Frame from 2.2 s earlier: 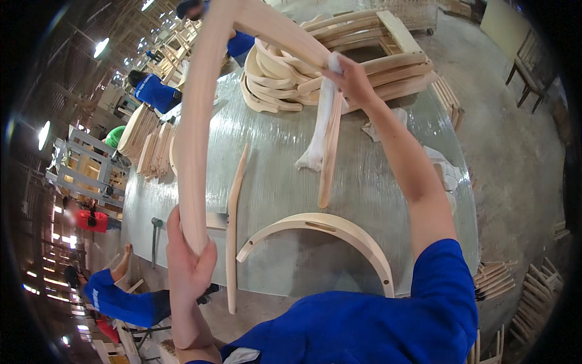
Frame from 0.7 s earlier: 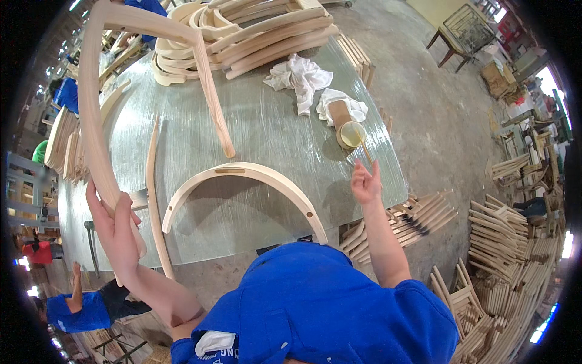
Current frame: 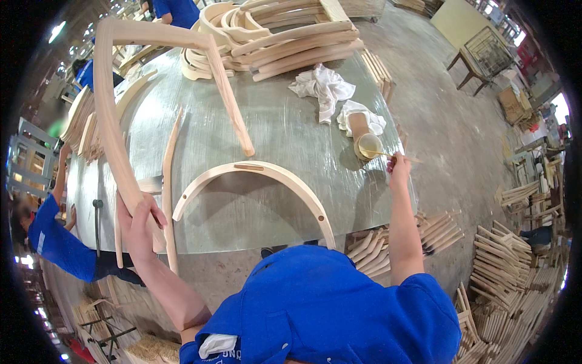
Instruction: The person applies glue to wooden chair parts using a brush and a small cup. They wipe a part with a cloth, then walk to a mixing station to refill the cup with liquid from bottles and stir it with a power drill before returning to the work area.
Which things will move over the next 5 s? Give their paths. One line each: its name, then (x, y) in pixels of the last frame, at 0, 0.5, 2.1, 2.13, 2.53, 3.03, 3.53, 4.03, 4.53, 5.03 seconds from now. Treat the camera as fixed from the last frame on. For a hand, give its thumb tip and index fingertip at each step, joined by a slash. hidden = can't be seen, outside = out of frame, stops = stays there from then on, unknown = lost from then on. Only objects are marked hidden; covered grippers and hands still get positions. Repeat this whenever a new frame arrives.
U-shaped wooden chair leg frame: (159, 34) (83, 193) (34, 215) (35, 212) (72, 220) (94, 179) (64, 242) stops
thin wooden glue brush: (396, 157) (382, 176) (126, 182) (126, 182) (123, 196) (152, 166) (231, 146) (415, 199) (409, 191) (410, 221)
glue cup with flat brown handle: (367, 144) (367, 144) (367, 144) (367, 144) (367, 144) (367, 144) (367, 144) (367, 144) (367, 144) (376, 165)
left hand: (147, 198)/(131, 176) (128, 251)/(108, 221) (96, 299)/(85, 297) (96, 298)/(85, 296) (107, 277)/(94, 269) (124, 250)/(115, 235) (167, 216)/(151, 202) (207, 193)/(197, 187) (340, 123)/(337, 119) (373, 153)/(372, 152)
right hand: (398, 150)/(394, 154) (396, 160)/(392, 162) (129, 178)/(128, 178) (129, 179)/(128, 178) (132, 197)/(129, 201) (158, 170)/(154, 168) (242, 149)/(242, 145) (431, 213)/(427, 213) (419, 197)/(417, 196) (422, 230)/(419, 228)

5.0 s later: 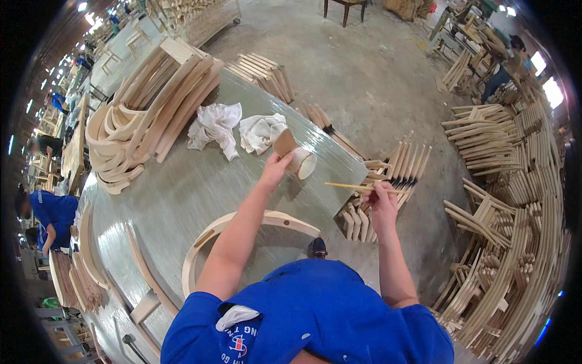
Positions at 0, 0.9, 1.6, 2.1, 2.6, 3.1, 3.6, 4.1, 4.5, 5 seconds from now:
thin wooden glue brush: (362, 187) (252, 233) (185, 294) (195, 280) (181, 292) (176, 299) (174, 296) (166, 325) (183, 333) (248, 267)
glue cup with flat brown handle: (299, 161) (192, 255) (161, 310) (177, 301) (197, 313) (197, 313) (198, 312) (180, 329) (171, 341) (206, 297)
left hand: (290, 152)/(289, 150) (173, 270)/(172, 256) (153, 323)/(149, 309) (170, 312)/(173, 302) (190, 322)/(195, 310) (191, 321)/(196, 309) (191, 319)/(196, 310) (173, 338)/(172, 328) (169, 358)/(158, 347) (195, 321)/(187, 303)
right hand: (380, 186)/(376, 187) (253, 232)/(250, 230) (189, 286)/(189, 289) (197, 274)/(201, 275) (180, 294)/(183, 290) (177, 302)/(178, 298) (175, 300)/(177, 295) (164, 326)/(166, 324) (180, 332)/(182, 331) (255, 258)/(258, 257)

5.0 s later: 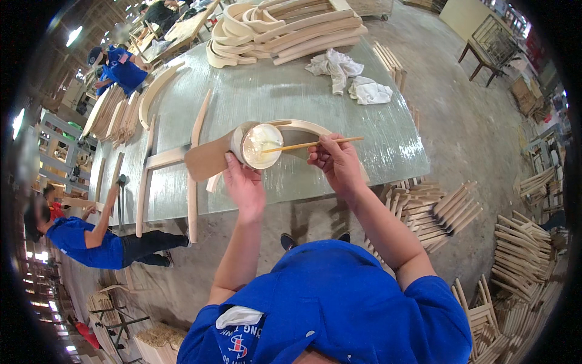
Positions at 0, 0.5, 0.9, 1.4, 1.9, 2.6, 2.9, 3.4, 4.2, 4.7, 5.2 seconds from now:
thin wooden glue brush: (312, 144) (365, 146) (370, 140) (355, 138) (353, 139) (292, 133) (245, 118) (197, 97) (212, 99) (226, 106) (276, 120)
glue cup with flat brown handle: (255, 147) (319, 159) (289, 195) (285, 202) (286, 194) (238, 135) (196, 118) (161, 104) (158, 92) (176, 84) (245, 112)
left hand: (226, 157)/(232, 142) (298, 164)/(308, 160) (271, 202)/(282, 196) (269, 210)/(279, 203) (269, 201)/(279, 194) (210, 137)/(217, 125) (166, 124)/(174, 109) (129, 114)/(138, 95) (127, 115)/(130, 97) (161, 95)/(166, 92) (228, 114)/(238, 112)
right hand: (324, 139)/(325, 142) (381, 142)/(380, 147) (368, 139)/(375, 140) (353, 138)/(358, 136) (351, 141)/(357, 138) (292, 133)/(294, 132) (247, 120)/(250, 119) (198, 99)/(201, 97) (212, 103)/(216, 101) (234, 105)/(234, 106) (285, 119)/(286, 119)

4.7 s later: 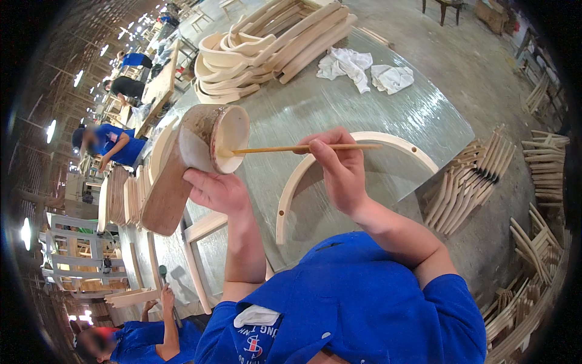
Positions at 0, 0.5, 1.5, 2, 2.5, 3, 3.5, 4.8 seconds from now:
thin wooden glue brush: (305, 148) (339, 143) (364, 143) (361, 138) (359, 139) (349, 147) (328, 153) (291, 137)
glue cup with flat brown handle: (213, 140) (290, 144) (277, 162) (273, 165) (271, 165) (273, 163) (276, 164) (231, 149)
left hand: (200, 162)/(201, 155) (271, 154)/(281, 148) (260, 172)/(268, 167) (256, 175)/(266, 168) (253, 173)/(261, 167) (253, 170)/(257, 164) (256, 171)/(260, 165) (195, 163)/(198, 143)
right hand: (318, 144)/(316, 145) (350, 138)/(350, 138) (356, 142)/(361, 141) (357, 137)/(360, 137) (352, 140)/(357, 140) (344, 146)/(347, 144) (325, 155)/(324, 152) (296, 143)/(295, 139)

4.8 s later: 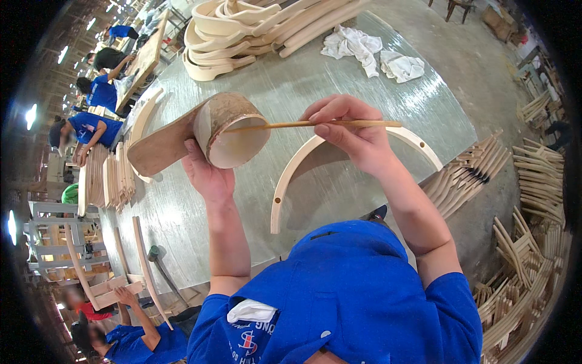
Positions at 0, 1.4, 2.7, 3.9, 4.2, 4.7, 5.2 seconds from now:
thin wooden glue brush: (314, 124) (345, 138) (371, 129) (375, 126) (376, 129) (347, 130) (386, 133)
glue cup with flat brown handle: (228, 130) (194, 139) (293, 132) (267, 143) (271, 141) (271, 147) (278, 156)
left hand: (184, 147)/(187, 121) (145, 191)/(143, 142) (273, 140)/(282, 135) (250, 155)/(255, 149) (252, 152)/(256, 144) (250, 159)/(254, 150) (253, 169)/(254, 160)
right hand: (319, 131)/(318, 126) (346, 153)/(348, 146) (382, 125)/(382, 127) (369, 131)/(368, 127) (371, 132)/(372, 129) (342, 134)/(348, 131) (387, 136)/(384, 135)

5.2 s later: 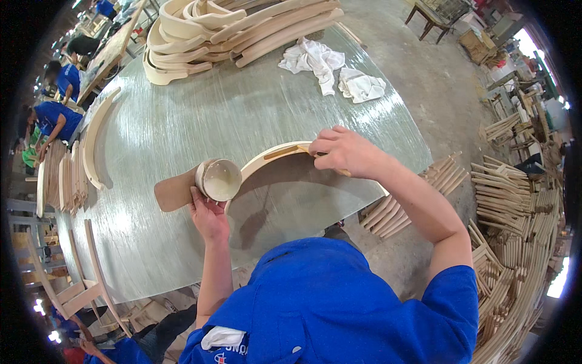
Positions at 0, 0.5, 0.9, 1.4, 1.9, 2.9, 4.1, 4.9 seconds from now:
white wiping cloth: (320, 62) (320, 62) (320, 62) (320, 62) (320, 62) (320, 62) (330, 52) (327, 48)
thin wooden glue brush: (329, 162) (403, 114) (420, 122) (405, 139) (304, 96) (336, 100) (344, 67) (350, 69)
glue cup with flat brown handle: (216, 180) (343, 118) (375, 105) (370, 102) stops
curved wooden backrest with slot: (282, 151) (282, 151) (282, 151) (282, 151) (254, 169) (103, 134) stops
left hand: (193, 191)/(195, 181) (314, 113)/(316, 113) (361, 98)/(360, 100) (232, 238)/(197, 224) (235, 229)/(225, 217) (192, 114)/(182, 104) (304, 38)/(312, 40) (297, 23)/(315, 28)
right hand: (330, 164)/(327, 164) (403, 127)/(403, 117) (415, 132)/(418, 119) (403, 140)/(397, 131) (305, 102)/(295, 97) (334, 126)/(332, 113) (353, 77)/(345, 72) (353, 68)/(350, 72)

